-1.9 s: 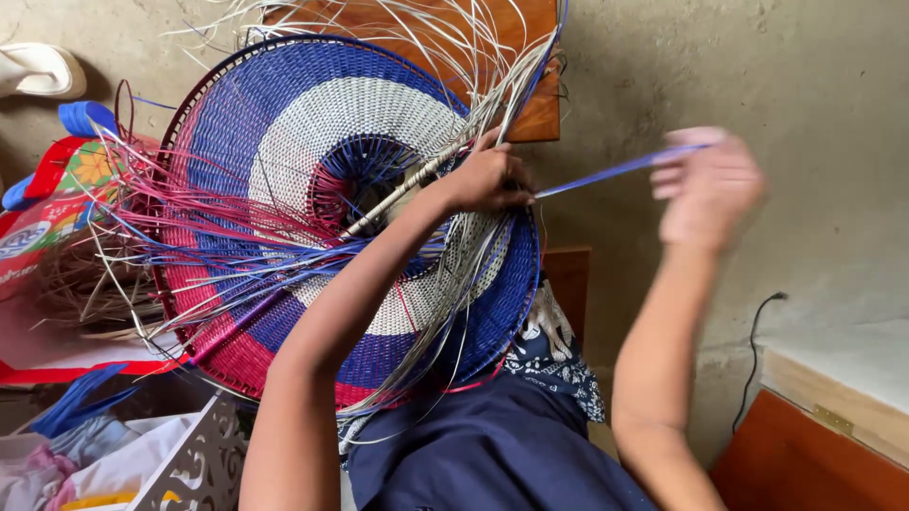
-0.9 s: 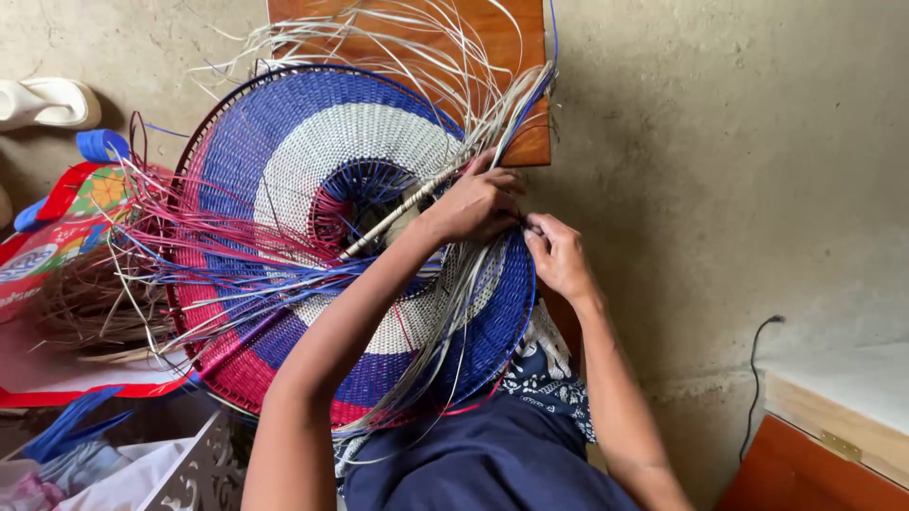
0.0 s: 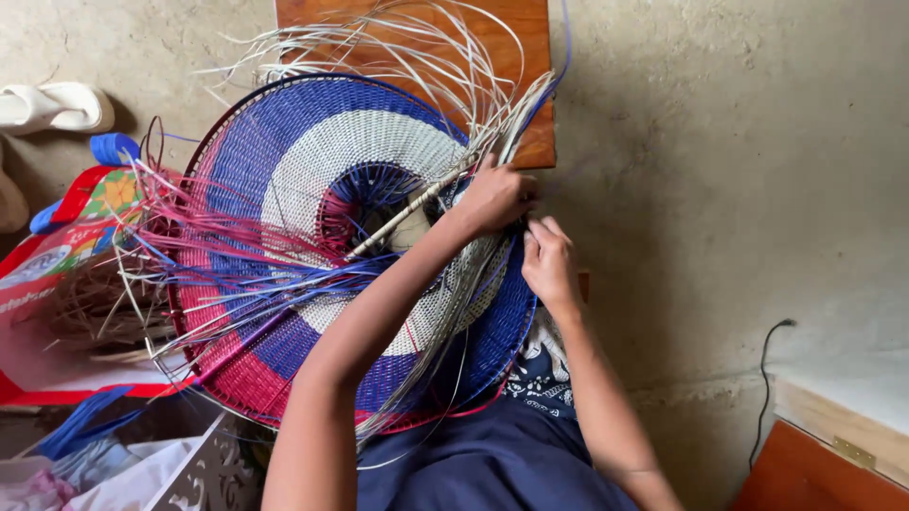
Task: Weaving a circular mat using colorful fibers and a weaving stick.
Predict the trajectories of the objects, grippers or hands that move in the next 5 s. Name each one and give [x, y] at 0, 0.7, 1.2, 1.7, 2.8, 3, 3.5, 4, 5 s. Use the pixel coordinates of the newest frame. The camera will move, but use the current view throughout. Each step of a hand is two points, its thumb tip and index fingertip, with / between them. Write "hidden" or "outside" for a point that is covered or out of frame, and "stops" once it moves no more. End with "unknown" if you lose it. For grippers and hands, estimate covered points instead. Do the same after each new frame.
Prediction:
round blue, white and red woven mat: [355, 253] [350, 255] [352, 261] [353, 250] [358, 251] [361, 250] [361, 246] [366, 236] [377, 247]
blue fiber strand: [537, 203] [525, 224] [590, 185] [570, 161] [528, 224] [516, 219] [387, 244] [489, 218] [455, 228]
left hand: [526, 207]/[518, 198] [518, 224]/[509, 213] [522, 214]/[514, 210] [525, 204]/[516, 193] [522, 233]/[511, 215] [496, 253]/[481, 250] [281, 272]/[261, 271] [447, 233]/[443, 230] [389, 258]/[386, 260]
right hand: [527, 235]/[523, 235] [521, 238]/[522, 226] [656, 161]/[641, 162] [523, 232]/[522, 234] [516, 221]/[516, 225] [520, 225]/[516, 212] [519, 221]/[514, 195] [532, 219]/[533, 193] [522, 200]/[528, 158]

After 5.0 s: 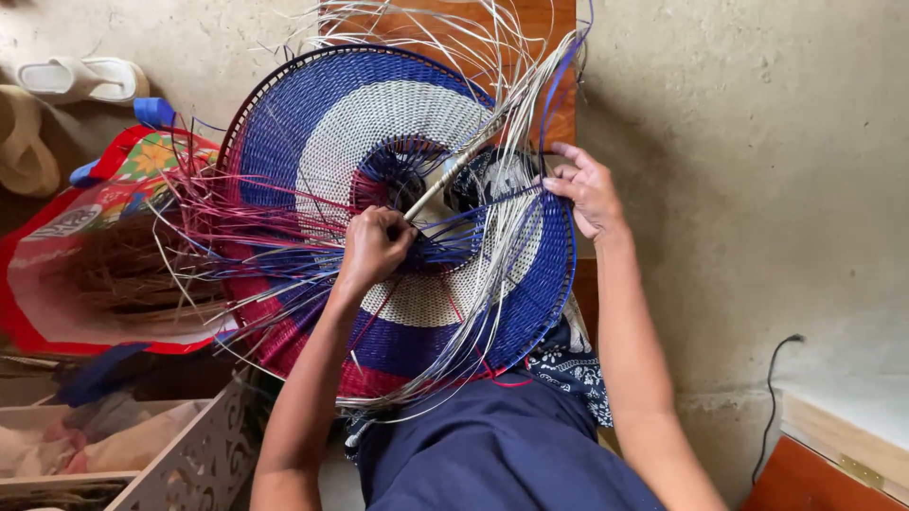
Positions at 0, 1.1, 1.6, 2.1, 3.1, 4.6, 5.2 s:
round blue, white and red woven mat: [398, 224] [395, 226] [397, 227] [393, 223] [391, 220] [389, 220] [375, 221]
wooden weaving stick: [452, 173] [420, 191] [424, 190] [420, 187] [421, 184] [413, 191] [386, 192]
blue fiber strand: [476, 210] [515, 191] hidden hidden hidden hidden hidden
left hand: [408, 236]/[406, 238] [383, 228]/[378, 230] [380, 235]/[373, 239] [380, 232]/[379, 233] [363, 232]/[357, 239] [379, 251]/[367, 263] [372, 220]/[377, 220]
right hand: [543, 186]/[551, 146] [417, 219]/[425, 215] [409, 230]/[405, 228] [407, 234]/[394, 228] [404, 226]/[397, 226] [410, 226]/[416, 225] [395, 221]/[401, 213]

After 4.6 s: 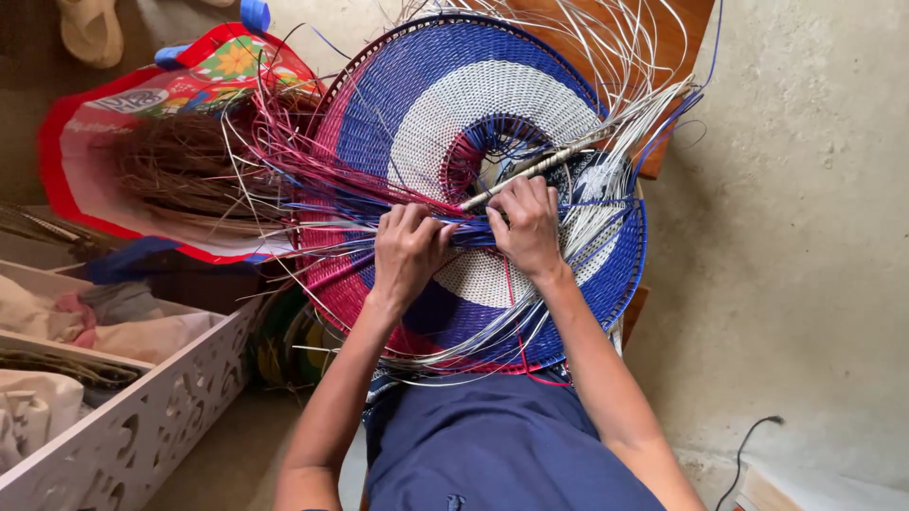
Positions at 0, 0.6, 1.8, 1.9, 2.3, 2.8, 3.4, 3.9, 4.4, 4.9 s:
cream fiber strand: hidden [481, 193] [495, 217] [496, 217] [500, 220] [498, 221] [495, 219] [503, 212] [489, 206] [493, 211]
left hand: [453, 222]/[436, 231] [466, 190]/[469, 192] [462, 222]/[447, 213] [462, 223]/[447, 216] [461, 222]/[453, 213] [465, 219]/[457, 211] [463, 216]/[457, 209] [463, 214]/[462, 206] [466, 211]/[464, 202] [458, 197]/[459, 190]
right hand: [486, 207]/[493, 208] [489, 198]/[498, 193] [522, 230]/[521, 231] [525, 232]/[524, 234] [526, 234]/[527, 237] [525, 233]/[524, 238] [516, 236]/[516, 237] [527, 221]/[530, 225] [500, 214]/[499, 214] [510, 222]/[512, 226]

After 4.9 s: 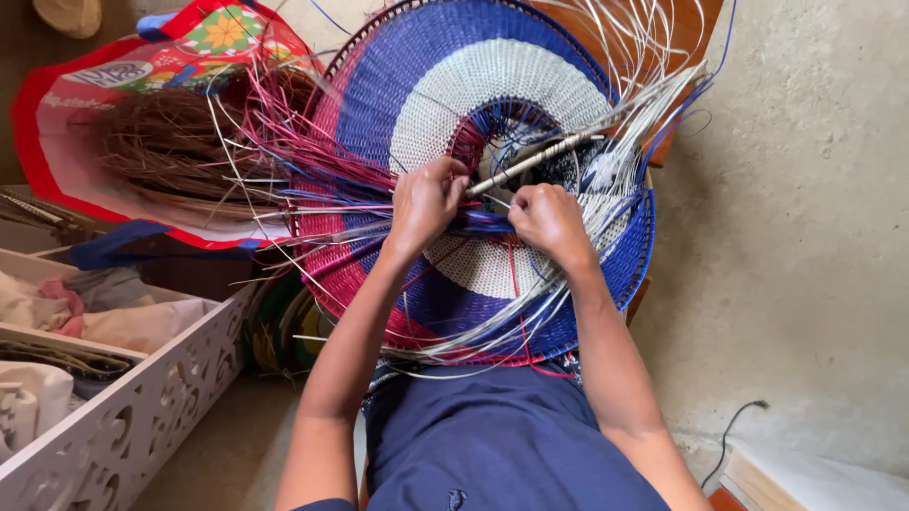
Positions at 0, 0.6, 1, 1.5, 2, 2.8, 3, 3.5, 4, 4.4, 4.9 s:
cream fiber strand: [496, 200] [490, 194] [495, 191] [398, 187] [396, 190] [396, 197] stops
left hand: [461, 185]/[461, 178] [464, 183]/[462, 189] [470, 181]/[468, 187] [333, 179]/[324, 186] [333, 182]/[322, 193] [338, 186]/[343, 200] [337, 196]/[342, 211] [348, 199]/[350, 213] stops
right hand: [512, 212]/[513, 216] [505, 200]/[503, 202] [504, 197]/[495, 192] [504, 194]/[509, 183] [576, 197]/[571, 188] [549, 201]/[549, 198] [543, 205]/[546, 192] [553, 206]/[561, 191] [488, 216]/[497, 210] [485, 202]/[495, 205] [497, 224]/[504, 222]

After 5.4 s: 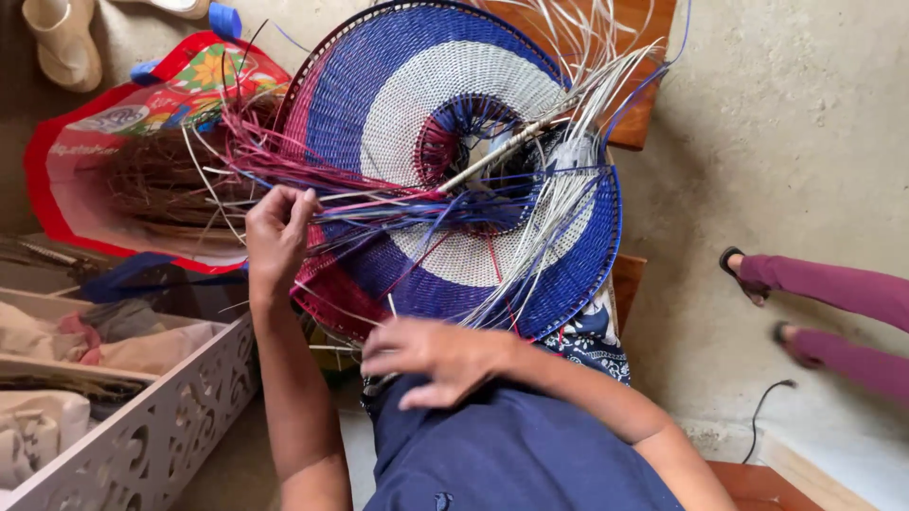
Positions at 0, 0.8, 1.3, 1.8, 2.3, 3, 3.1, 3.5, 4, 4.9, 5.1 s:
wooden weaving stick: [498, 152] [498, 152] [504, 150] [519, 141] [520, 137] [516, 138] stops
cream fiber strand: [369, 196] [383, 196] [423, 201] [460, 240] [501, 182] [458, 223] [458, 224] [471, 180] [487, 172] hidden hidden
left hand: [312, 193]/[318, 210] [338, 193]/[333, 210] [418, 191]/[416, 201] [454, 185]/[464, 156] [448, 193]/[460, 168] [450, 197]/[463, 172] [450, 197]/[463, 172] [455, 191]/[464, 172] [460, 188]/[463, 178] [459, 187]/[463, 177] [459, 187]/[462, 171]
right hand: [404, 390]/[370, 364] [473, 187]/[473, 183] [429, 211]/[427, 207] [453, 208]/[453, 209] [471, 185]/[472, 192] [447, 186]/[452, 203] [447, 188]/[452, 205] [481, 176]/[475, 188] [509, 164]/[523, 176] [473, 193]/[475, 182] [489, 184]/[471, 179]

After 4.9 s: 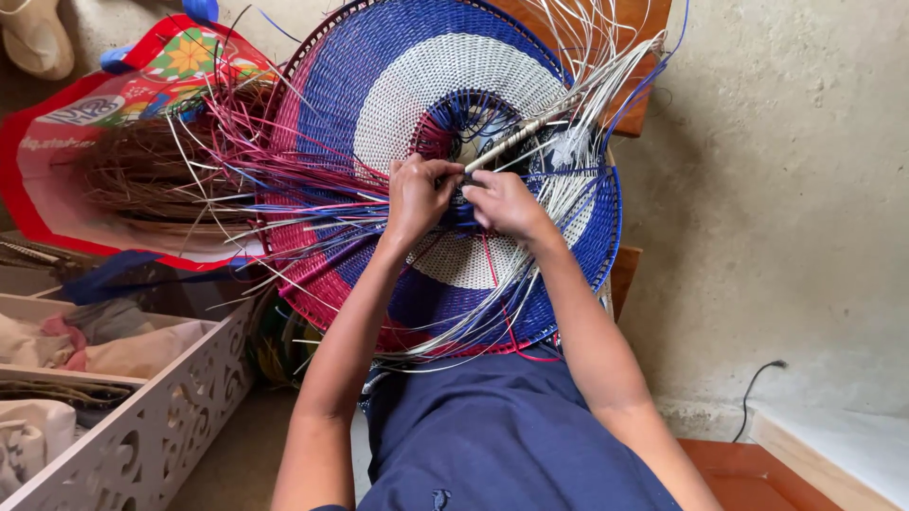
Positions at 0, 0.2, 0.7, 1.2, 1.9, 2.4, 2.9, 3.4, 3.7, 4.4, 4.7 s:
left hand: [454, 182]/[458, 172] [455, 182]/[458, 165] [451, 180]/[455, 175] [444, 180]/[438, 178] [439, 183]/[432, 185] [446, 192]/[434, 198] [449, 182]/[440, 186] stops
right hand: [470, 189]/[471, 176] [486, 180]/[467, 174] [475, 186]/[472, 181] [504, 181]/[501, 176] [472, 183]/[478, 188] [613, 142]/[608, 138] [614, 186]/[616, 170] [610, 190]/[610, 173] [610, 172]/[611, 157] [466, 178]/[457, 179] [461, 179]/[455, 180]

